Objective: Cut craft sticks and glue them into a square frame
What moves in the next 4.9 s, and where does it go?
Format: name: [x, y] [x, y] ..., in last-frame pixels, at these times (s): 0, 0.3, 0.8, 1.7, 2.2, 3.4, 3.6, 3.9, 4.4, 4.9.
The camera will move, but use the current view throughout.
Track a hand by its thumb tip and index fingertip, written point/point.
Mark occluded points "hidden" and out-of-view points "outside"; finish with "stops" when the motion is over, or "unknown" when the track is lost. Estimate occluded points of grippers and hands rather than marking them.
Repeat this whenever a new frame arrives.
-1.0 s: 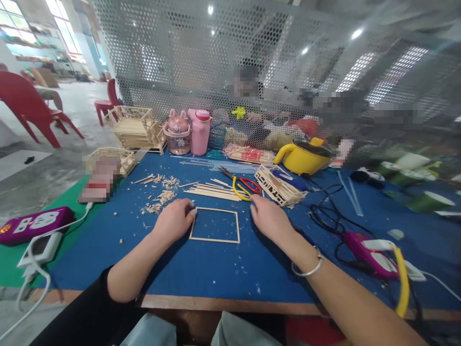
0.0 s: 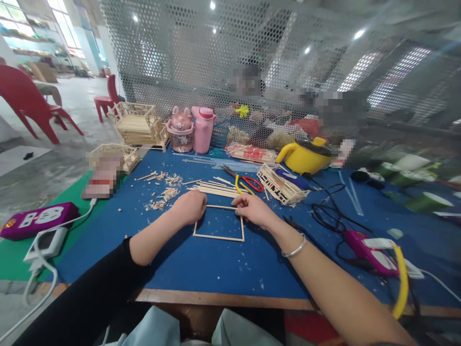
scissors with red and yellow handles: [243, 181] [243, 181] [243, 181] [243, 181] [243, 181] [242, 176] [258, 214] [230, 302] [215, 286] [210, 286]
left hand: [202, 205]/[204, 208] [201, 205]/[204, 209] [200, 205]/[204, 209] [230, 239]/[227, 241] [231, 245]/[227, 246] [189, 236]/[190, 233] [177, 237]/[180, 232] [163, 241]/[169, 234] [162, 243]/[170, 238] [161, 243]/[167, 235]
right hand: [237, 213]/[233, 206] [234, 210]/[235, 206] [242, 233]/[241, 224] [252, 247]/[248, 238] [253, 261]/[238, 256] [241, 184]/[243, 169] [257, 232]/[245, 199] outside/[228, 280] [230, 322]/[214, 260] [226, 321]/[214, 265]

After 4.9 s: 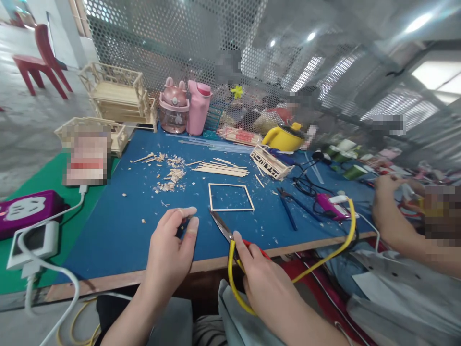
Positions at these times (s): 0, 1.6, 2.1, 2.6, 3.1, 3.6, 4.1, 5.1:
scissors with red and yellow handles: [237, 251] [268, 266] [262, 182] [256, 178] [242, 182] [241, 181] [244, 182] [244, 186]
left hand: [195, 219]/[197, 212] [193, 217]/[195, 211] [217, 193]/[209, 181] [215, 190]/[212, 191] [216, 189]/[212, 191] [214, 190]/[211, 184] stops
right hand: [257, 273]/[235, 234] [302, 297]/[261, 254] [273, 191]/[254, 174] [268, 179]/[249, 173] [252, 183]/[233, 179] [249, 181]/[233, 179] [254, 182]/[235, 177] [252, 186]/[236, 181]

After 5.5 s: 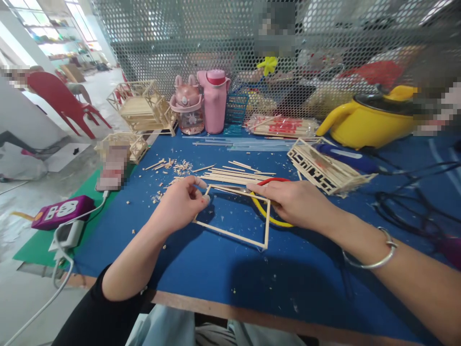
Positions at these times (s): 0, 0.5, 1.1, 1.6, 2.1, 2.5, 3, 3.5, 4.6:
rectangular craft stick frame: [235, 216] [232, 227] [230, 173] [268, 213] [254, 216] [272, 201] [262, 179] [256, 188] [248, 192]
scissors with red and yellow handles: [257, 193] [281, 170] [275, 165] stops
left hand: [207, 199]/[206, 190] [217, 201]/[223, 190] [231, 205]/[232, 175] [230, 199]/[235, 183] [220, 181]/[223, 178] [232, 203]/[234, 195] [226, 190]/[228, 187] [219, 185]/[223, 171] [212, 178]/[211, 180]
right hand: [273, 198]/[248, 187] [286, 182]/[284, 162] [296, 195]/[288, 165] [298, 190]/[283, 187] [284, 200]/[272, 193] [312, 185]/[292, 185] [294, 196]/[281, 187] [285, 200]/[277, 192] [264, 214]/[260, 195]

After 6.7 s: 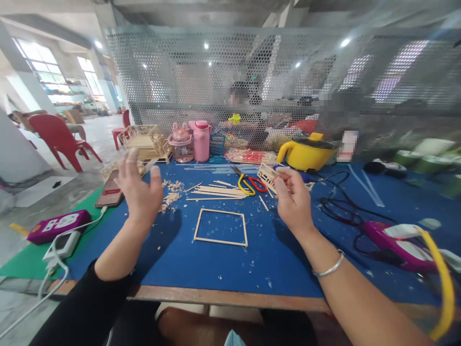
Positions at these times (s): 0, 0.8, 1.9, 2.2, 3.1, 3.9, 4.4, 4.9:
rectangular craft stick frame: [220, 227] [213, 188] [175, 150] [180, 153] [199, 168] [199, 169] [217, 174] [214, 180]
scissors with red and yellow handles: [247, 182] [244, 181] [240, 202] [235, 208] [235, 208] [238, 204] [256, 192] [250, 200]
right hand: [278, 178]/[278, 168] [246, 181]/[248, 179] [228, 197]/[225, 194] [234, 190]/[220, 200] [234, 187]/[222, 202] [237, 186]/[226, 200] [251, 178]/[242, 186] [256, 176]/[231, 194]

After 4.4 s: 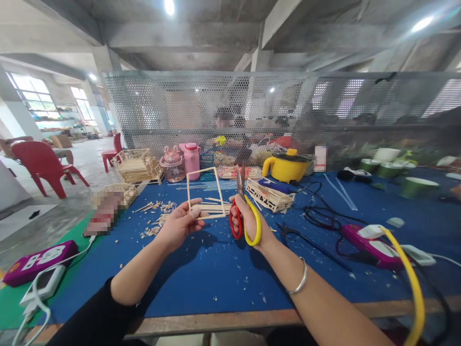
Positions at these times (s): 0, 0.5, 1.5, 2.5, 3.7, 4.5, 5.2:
rectangular craft stick frame: [205, 193] [203, 199] [195, 193] [201, 197] [207, 223] [222, 206] [218, 220]
scissors with red and yellow handles: [243, 207] [239, 215] [241, 215] [241, 215] [244, 205] [261, 198] [257, 198]
left hand: [202, 209]/[202, 200] [191, 199]/[196, 200] [184, 196]/[187, 195] [188, 198]/[191, 198] [189, 197]/[195, 198] [194, 210]/[203, 202] [189, 200]/[199, 202]
right hand: [236, 195]/[229, 202] [239, 193]/[220, 211] [244, 191]/[221, 211] [243, 190]/[222, 211] [227, 211]/[230, 201] [247, 197]/[250, 191] [237, 205]/[247, 191]

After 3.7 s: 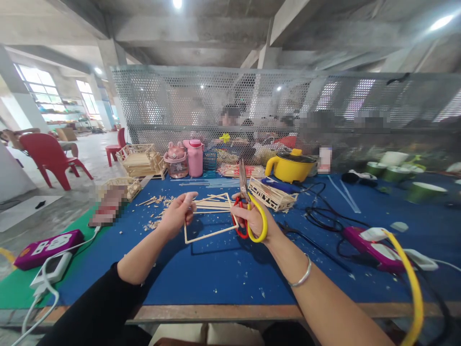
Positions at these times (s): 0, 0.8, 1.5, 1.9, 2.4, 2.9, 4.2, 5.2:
rectangular craft stick frame: [210, 218] [225, 203] [220, 216] [224, 228] [183, 175] [191, 177] [210, 221] [210, 221]
scissors with red and yellow handles: [247, 203] [264, 196] [260, 197] [257, 198] [242, 202] [234, 203] [231, 208] [232, 212]
left hand: [192, 192]/[198, 194] [198, 205]/[207, 198] [193, 195]/[202, 198] [211, 224]/[216, 228] [182, 188]/[184, 185] [191, 192]/[194, 191] [195, 199]/[194, 207] [189, 211]/[185, 202]
right hand: [230, 208]/[233, 198] [250, 195]/[253, 189] [240, 202]/[250, 189] [238, 201]/[247, 189] [235, 203]/[238, 191] [229, 207]/[232, 193] [221, 221]/[225, 198] [236, 217]/[231, 210]

